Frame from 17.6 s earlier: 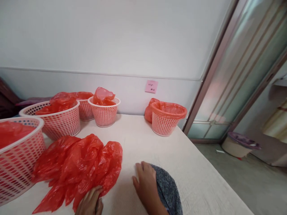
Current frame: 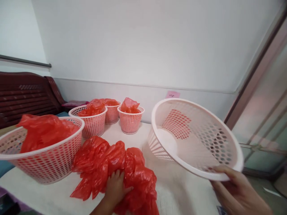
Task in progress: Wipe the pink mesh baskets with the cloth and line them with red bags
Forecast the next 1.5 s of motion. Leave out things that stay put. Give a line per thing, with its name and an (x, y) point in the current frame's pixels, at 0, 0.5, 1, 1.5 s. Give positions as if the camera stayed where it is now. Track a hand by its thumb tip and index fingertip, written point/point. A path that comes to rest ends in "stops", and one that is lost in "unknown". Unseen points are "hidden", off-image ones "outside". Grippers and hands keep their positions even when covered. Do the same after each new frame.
red plastic bag: (139, 188) (138, 182) stops
left hand: (129, 185)/(122, 171) (127, 188)/(124, 180) stops

